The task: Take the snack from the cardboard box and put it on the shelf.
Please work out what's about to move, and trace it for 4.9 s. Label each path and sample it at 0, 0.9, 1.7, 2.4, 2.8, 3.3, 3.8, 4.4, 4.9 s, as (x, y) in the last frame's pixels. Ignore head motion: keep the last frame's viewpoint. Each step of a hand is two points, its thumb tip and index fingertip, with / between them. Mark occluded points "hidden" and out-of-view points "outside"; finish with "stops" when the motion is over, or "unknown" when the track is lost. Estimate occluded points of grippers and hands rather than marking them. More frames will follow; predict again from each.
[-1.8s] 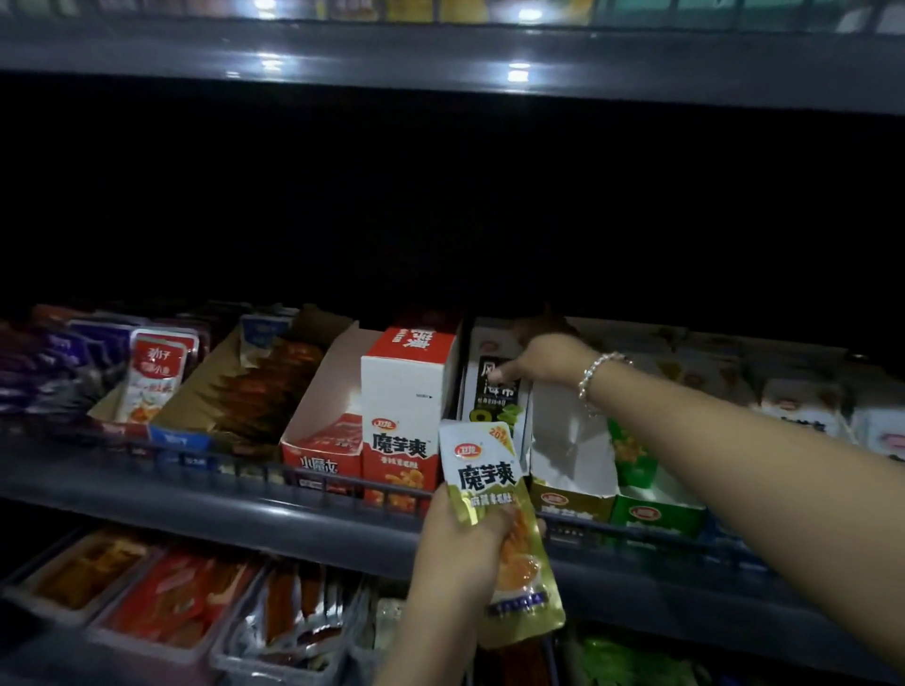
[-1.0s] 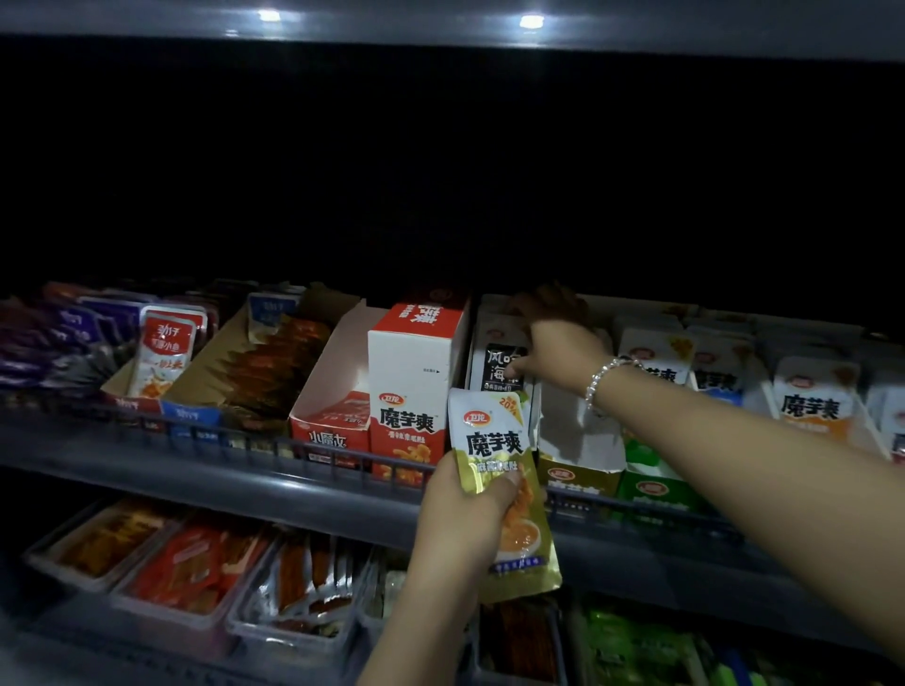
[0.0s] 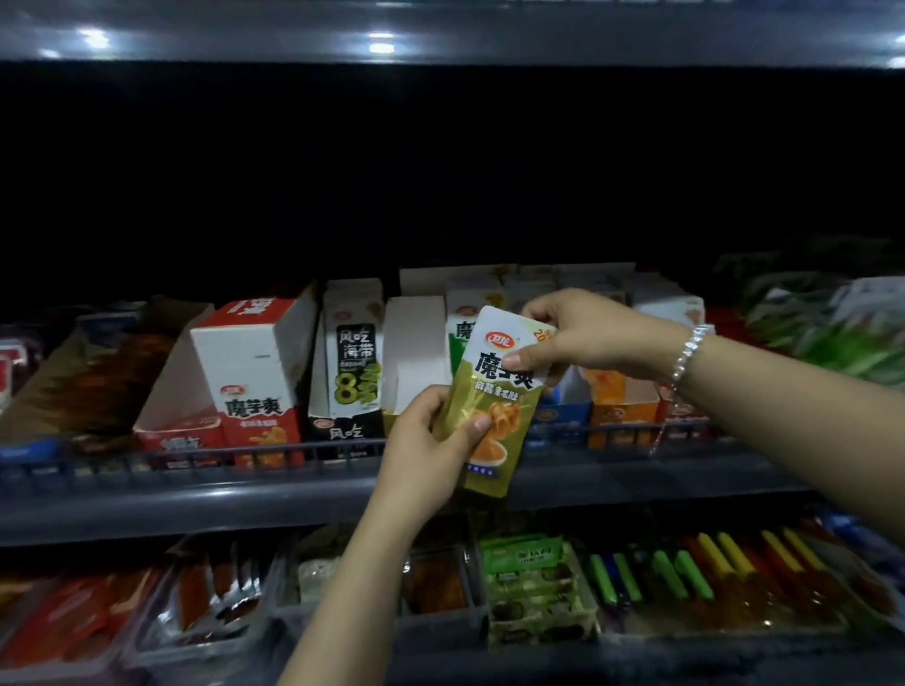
yellow konjac snack packet: (495, 402) (649, 268) (428, 293) (416, 337) stops
left hand: (486, 412)/(479, 399) (582, 397)/(576, 370) (462, 412)/(441, 386) (453, 447)/(437, 386) (453, 445)/(439, 384) (451, 442)/(434, 384) (455, 450)/(437, 380) (452, 439)/(431, 383) (450, 448)/(433, 389)
right hand: (498, 367)/(513, 350) (667, 255)/(679, 234) (431, 282)/(466, 289) (409, 303)/(411, 265) (425, 289)/(414, 268) (420, 285)/(420, 265) (424, 295)/(421, 267) (416, 294)/(415, 274) (410, 287)/(421, 270)

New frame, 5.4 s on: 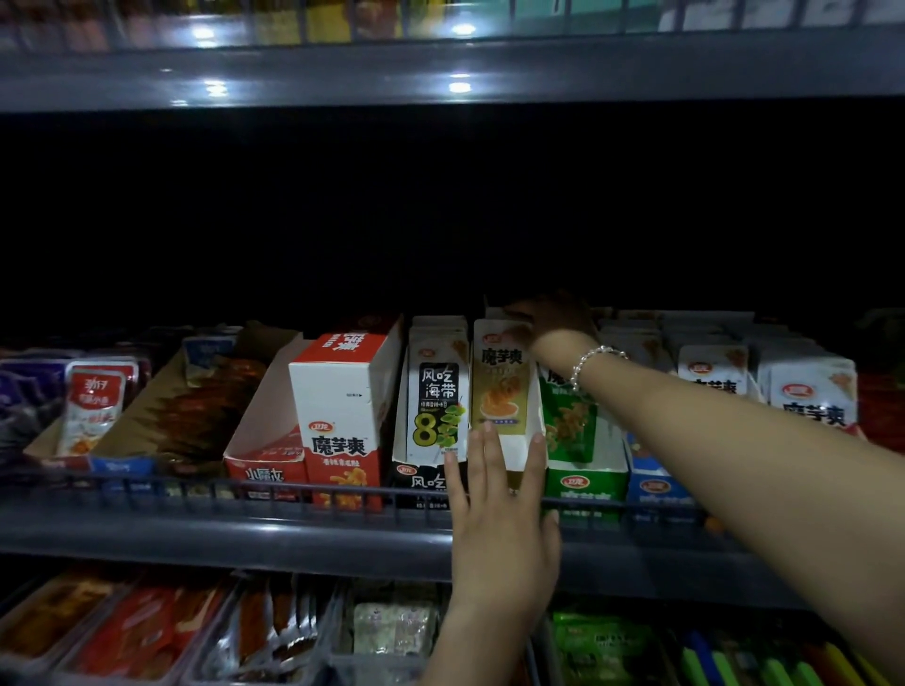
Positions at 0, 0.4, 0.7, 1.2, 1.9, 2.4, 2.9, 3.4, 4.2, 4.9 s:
left hand: (545, 514)/(524, 441) (563, 533)/(543, 450) (609, 668)/(592, 584) outside outside outside outside outside outside outside
right hand: (506, 322)/(507, 298) (562, 398)/(562, 357) (692, 650)/(669, 581) outside outside outside outside outside outside outside/(782, 660)

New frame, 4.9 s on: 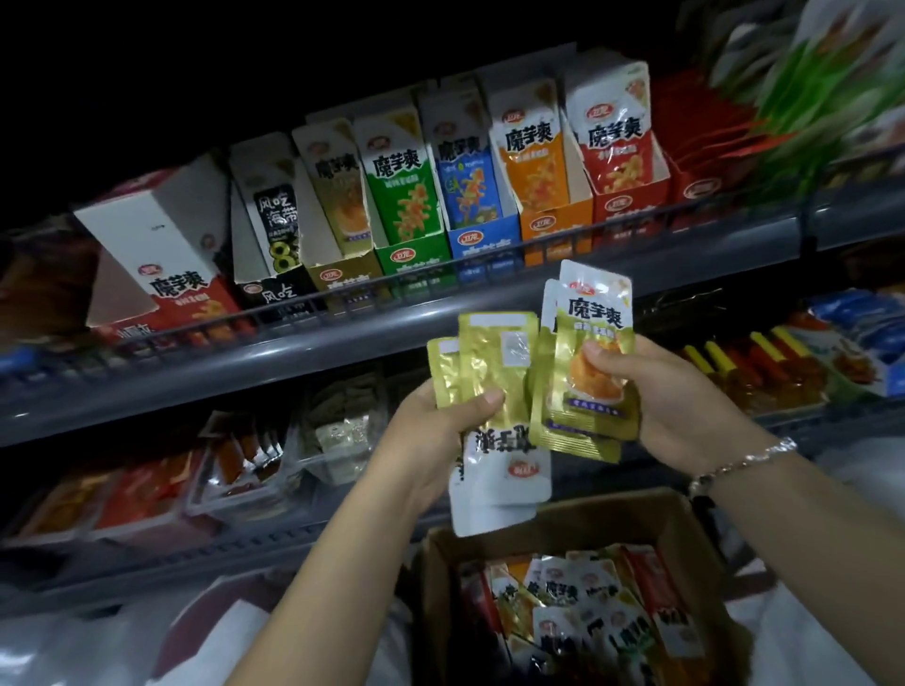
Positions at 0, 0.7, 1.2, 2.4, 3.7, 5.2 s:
stack of yellow konjac snack packets: (534, 393) (558, 386) (556, 375) (534, 403) (499, 389) (406, 281)
left hand: (502, 397)/(500, 383) (499, 392)/(500, 394) (480, 359)/(508, 382) (478, 369)/(514, 373) (492, 356)/(482, 339) (411, 262)/(383, 236)
right hand: (578, 347)/(565, 334) (578, 351)/(573, 335) (579, 351)/(577, 333) (552, 385)/(541, 373) (516, 383)/(521, 318) (432, 265)/(430, 245)

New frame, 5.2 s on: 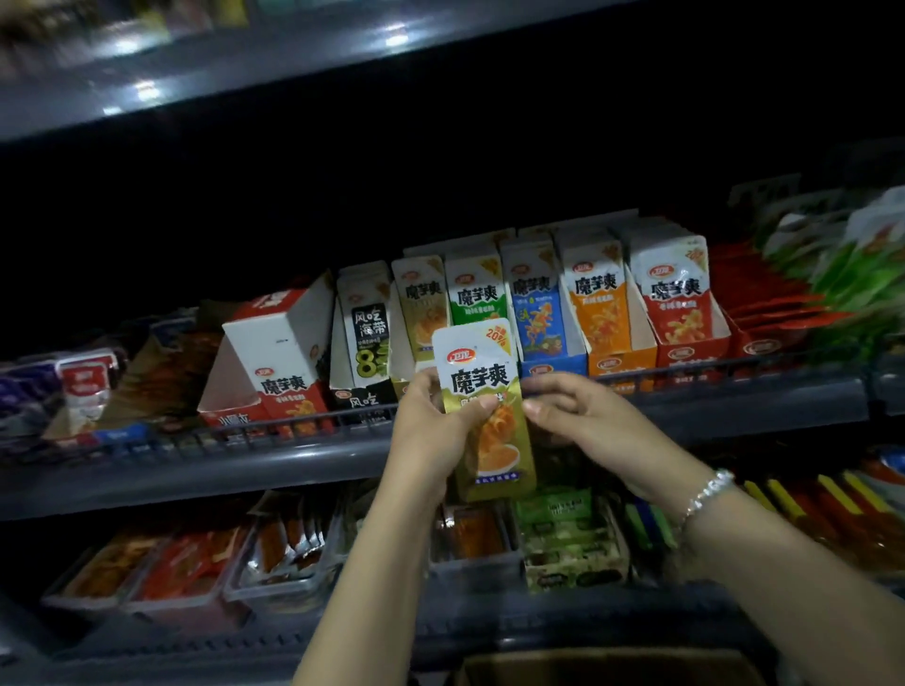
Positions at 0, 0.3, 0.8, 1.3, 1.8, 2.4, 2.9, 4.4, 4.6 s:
stack of yellow konjac snack packets: (485, 410) (465, 390) (427, 333) (430, 288) (427, 303) (433, 317) (434, 318) hidden hidden
left hand: (495, 399)/(470, 371) (472, 381)/(429, 342) (417, 336)/(379, 318) (400, 352)/(382, 345) (403, 357)/(387, 358) (412, 370)/(386, 360) (413, 367)/(392, 363) outside outside
right hand: (516, 406)/(512, 384) (459, 361)/(458, 322) (405, 309)/(407, 290) (409, 268)/(402, 237) (400, 285)/(405, 253) (413, 289)/(398, 242) (416, 294)/(400, 237) outside outside

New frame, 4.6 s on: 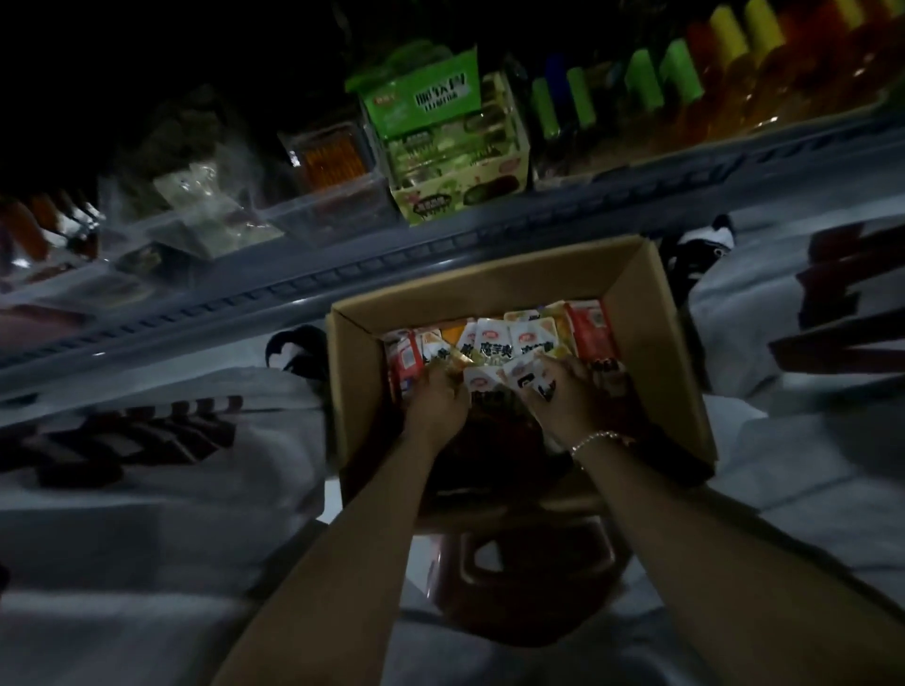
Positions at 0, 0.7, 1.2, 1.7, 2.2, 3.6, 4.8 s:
green konjac snack packet: (539, 392) (542, 401) (537, 392) (514, 345) (490, 239) outside hidden
black and white seaweed packet: hidden hidden (522, 370) (499, 314) (437, 175) outside hidden
yellow konjac snack packet: (488, 399) (509, 385) (508, 379) (470, 345) (375, 245) hidden hidden
left hand: (462, 383)/(453, 364) (516, 368)/(508, 365) (514, 359)/(502, 353) (484, 307)/(482, 299) (420, 149)/(466, 148) outside unknown
right hand: (523, 389)/(538, 357) (569, 357)/(560, 350) (547, 357)/(545, 341) (502, 314)/(503, 313) (449, 187)/(448, 145) unknown

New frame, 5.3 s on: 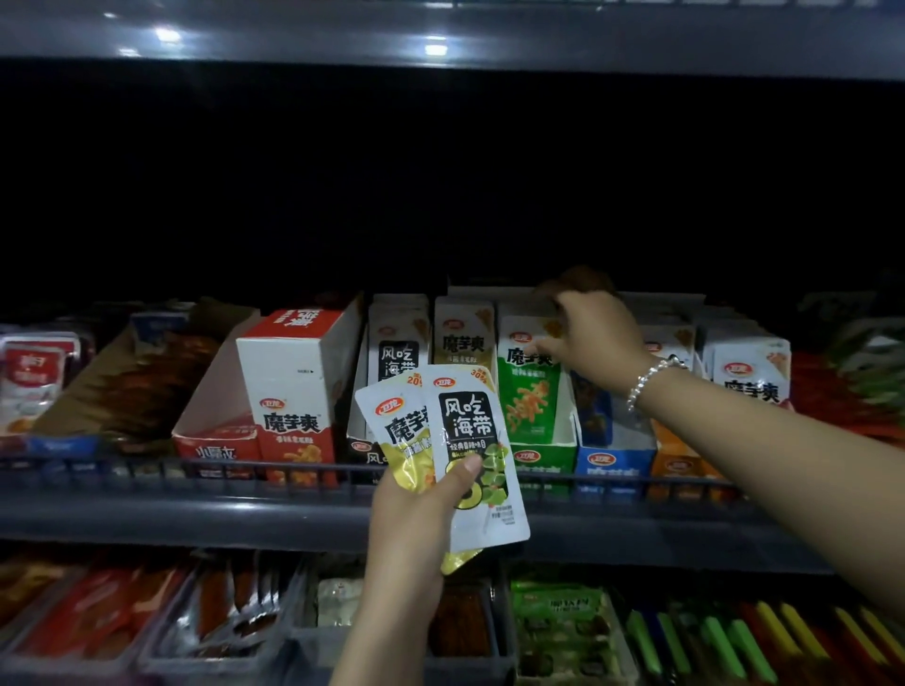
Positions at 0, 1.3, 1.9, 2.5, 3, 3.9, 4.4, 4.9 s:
green konjac snack packet: (529, 378) (523, 397) stops
black and white seaweed packet: (474, 455) (396, 366) (395, 367) (392, 379) stops
yellow konjac snack packet: (412, 460) (399, 476) (404, 473) (407, 467) (461, 364) (459, 366) stops
left hand: (480, 463)/(464, 434) (403, 457)/(398, 451) (407, 452)/(404, 450) (414, 450)/(411, 443) (428, 435)/(412, 410) (472, 481)/(448, 405) (483, 499)/(450, 415) (483, 496)/(447, 420)
right hand: (523, 335)/(545, 299) (398, 339)/(397, 302) (412, 326)/(406, 304) (389, 325)/(401, 326) (457, 331)/(471, 318) (456, 345)/(458, 293) (468, 374)/(464, 313) (460, 348)/(474, 337)

